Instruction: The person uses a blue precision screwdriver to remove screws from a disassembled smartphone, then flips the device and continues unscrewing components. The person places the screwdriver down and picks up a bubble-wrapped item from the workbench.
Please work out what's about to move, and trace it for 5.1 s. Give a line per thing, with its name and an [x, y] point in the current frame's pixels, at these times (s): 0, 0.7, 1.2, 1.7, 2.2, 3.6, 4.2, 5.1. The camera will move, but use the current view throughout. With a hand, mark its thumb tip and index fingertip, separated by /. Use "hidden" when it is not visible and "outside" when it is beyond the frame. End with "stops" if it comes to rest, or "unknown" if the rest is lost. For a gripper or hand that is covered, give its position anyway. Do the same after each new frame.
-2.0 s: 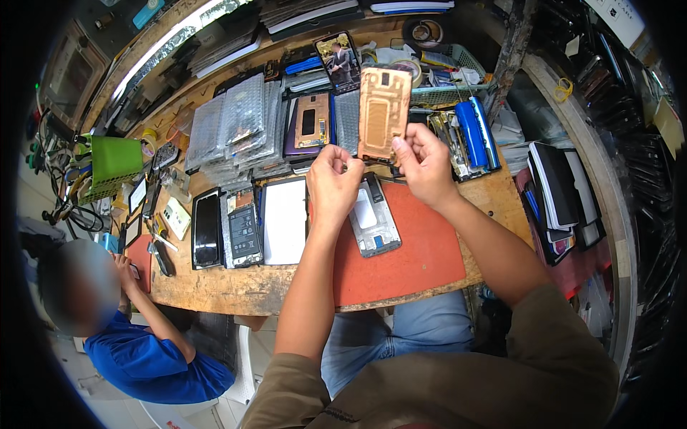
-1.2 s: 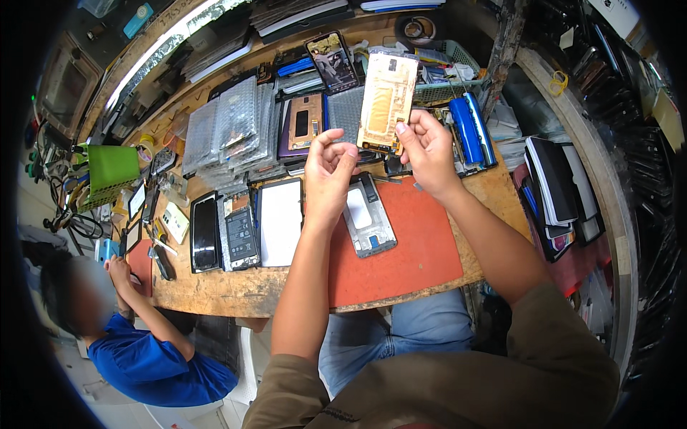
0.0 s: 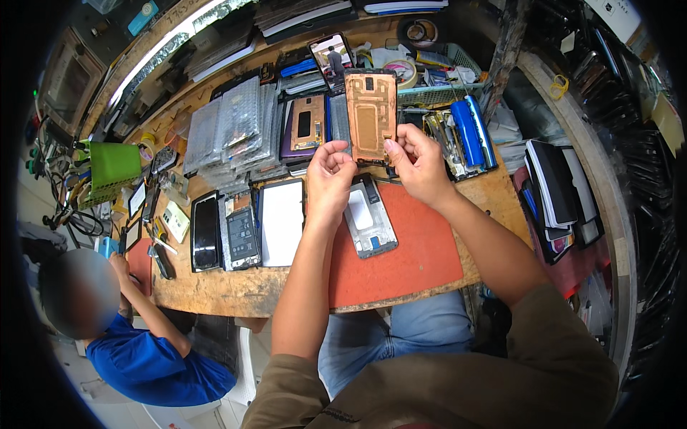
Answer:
copper-backed phone display panel: [371, 116] [374, 117] [376, 115] [381, 110] [382, 107] [380, 111] [383, 109] [385, 108]
right hand: [386, 144]/[386, 144] [387, 142]/[387, 142] [389, 138]/[387, 138] [394, 132]/[391, 132] [396, 128]/[390, 128] [392, 141]/[393, 142] [393, 138]/[392, 139] [396, 132]/[392, 133]

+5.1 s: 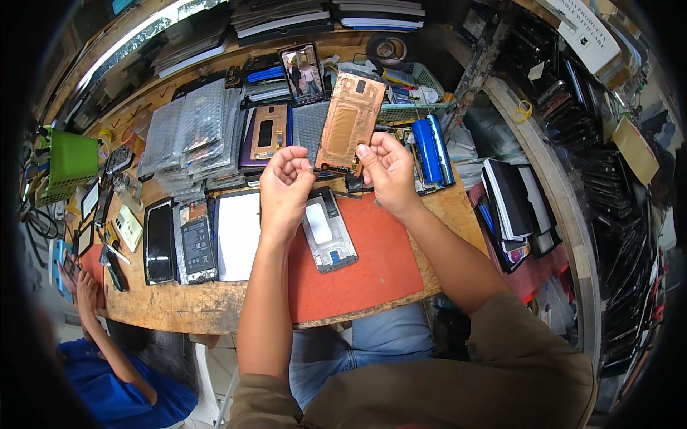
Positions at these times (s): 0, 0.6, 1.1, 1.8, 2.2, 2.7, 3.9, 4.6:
copper-backed phone display panel: [350, 122] [349, 124] [369, 110] [364, 113] [350, 124] [338, 133] [351, 121] [354, 119]
left hand: [312, 167]/[305, 151] [308, 167]/[303, 149] [281, 161]/[279, 145] [304, 159]/[306, 152] [319, 168]/[315, 159] [314, 176]/[312, 166] [288, 169]/[287, 157] [317, 163]/[320, 163]
right hand: [359, 146]/[355, 147] [360, 145]/[354, 144] [378, 131]/[373, 132] [372, 135]/[366, 134] [359, 144]/[355, 145] [350, 156]/[348, 154] [361, 145]/[356, 143] [365, 140]/[359, 140]

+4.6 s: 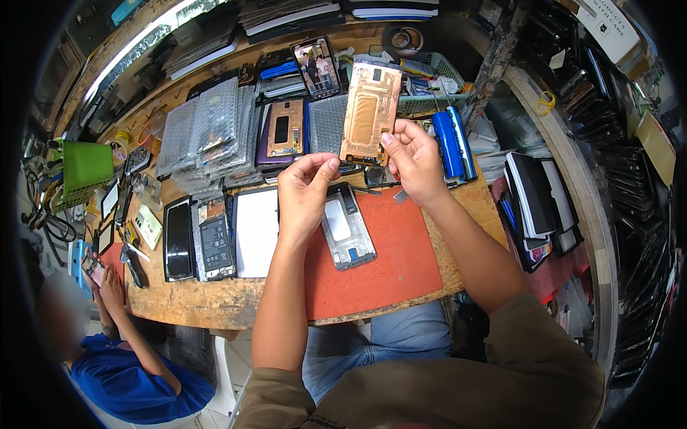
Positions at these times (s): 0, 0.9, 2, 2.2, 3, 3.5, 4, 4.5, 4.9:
copper-backed phone display panel: [370, 113] [361, 120] [361, 138] [329, 250] [320, 279] stops
blue precision screwdriver: [448, 145] [448, 145] [448, 145] [448, 145] [437, 122] [455, 264] [403, 373] [405, 367] [407, 366]
left hand: [335, 159]/[337, 158] [326, 170]/[324, 167] [314, 189]/[316, 192] [287, 295]/[290, 300] [305, 358]/[291, 349] [299, 350]/[293, 345] [328, 327]/[323, 304] stops
right hand: [382, 135]/[377, 134] [372, 146]/[368, 143] [375, 149]/[373, 151] [347, 253]/[347, 257] [430, 132]/[445, 113] [442, 252]/[434, 216] [392, 364]/[370, 345] [396, 358]/[371, 345] unknown

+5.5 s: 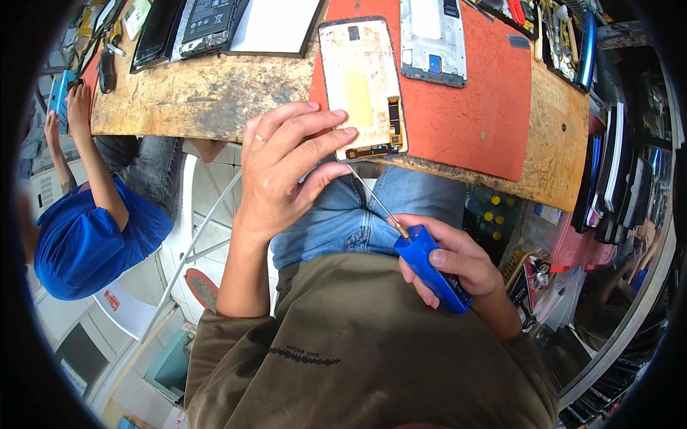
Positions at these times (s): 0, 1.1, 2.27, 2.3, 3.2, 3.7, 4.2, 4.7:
blue precision screwdriver: [432, 268] [435, 267] [439, 272] [439, 272] [444, 268] [440, 266] [444, 266] [449, 265]
left hand: [347, 172]/[347, 132] [347, 170]/[347, 133] [351, 172]/[344, 138] [351, 171]/[344, 138] [357, 169]/[343, 135] [359, 169]/[343, 135] [361, 168]/[344, 137] [370, 169]/[346, 138]
right hand: [432, 253]/[395, 217] [436, 252]/[397, 217] [440, 258]/[403, 222] [440, 258]/[403, 222] [447, 257]/[408, 219] [444, 252]/[404, 217] [448, 254]/[410, 216] [453, 253]/[415, 216]

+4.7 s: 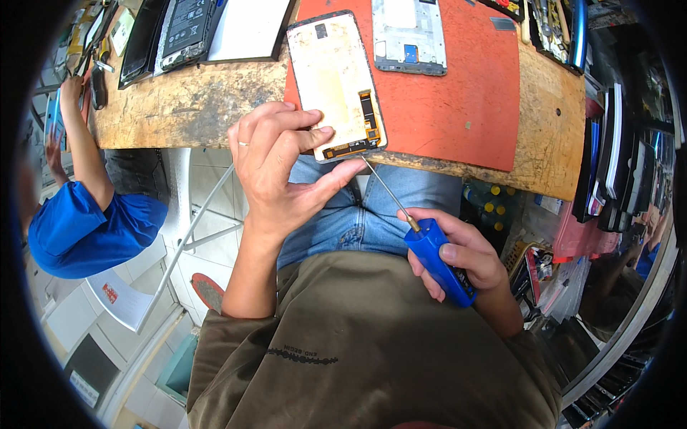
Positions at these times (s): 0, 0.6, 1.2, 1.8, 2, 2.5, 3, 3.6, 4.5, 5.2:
blue precision screwdriver: [439, 262] [442, 261] [447, 261] [450, 260] [452, 260] [452, 261] [448, 259] [426, 288] [389, 311] [448, 274]
left hand: [354, 166]/[325, 137] [357, 165]/[319, 141] [367, 163]/[323, 142] [375, 164]/[324, 142] [377, 163]/[325, 140] [379, 162]/[324, 143] [379, 158]/[323, 142] [329, 212]/[320, 196] [238, 233]/[253, 233] [235, 114]/[235, 107]

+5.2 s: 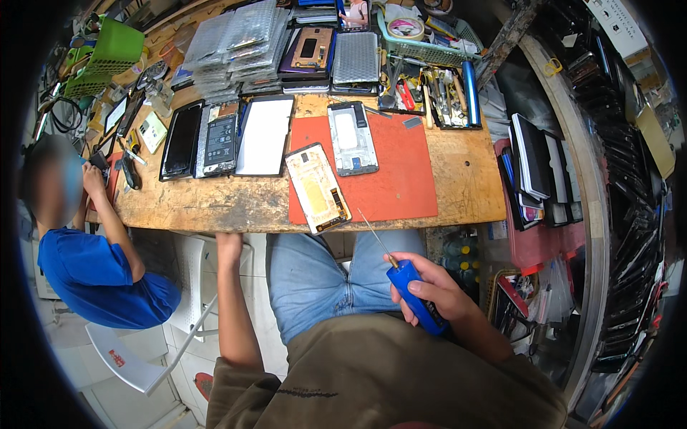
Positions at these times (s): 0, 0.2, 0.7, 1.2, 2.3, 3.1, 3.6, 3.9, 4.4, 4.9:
copper-backed phone display panel: [317, 188] [317, 188] [315, 192] [266, 219] [331, 195] [333, 198] [334, 198] [335, 198] [335, 198] hidden
blue precision screwdriver: [416, 297] [412, 293] [413, 292] [356, 219] [420, 281] [383, 300] [395, 295] [400, 292] [388, 296] [390, 294]
left hand: [244, 219]/[242, 214] [307, 242]/[314, 247] [302, 226]/[311, 230] [232, 245]/[246, 241] [262, 208]/[268, 197] [316, 240]/[315, 222] [311, 242]/[311, 225] [309, 242]/[309, 223] [310, 240]/[308, 220] unknown
right hand: [409, 284]/[389, 256] [400, 286]/[387, 252] [398, 290]/[390, 251] [338, 220]/[337, 182] [420, 267]/[399, 235] [378, 289]/[352, 270] [392, 280]/[366, 265] [399, 277]/[373, 261] [385, 288]/[360, 268] [388, 284]/[362, 264]

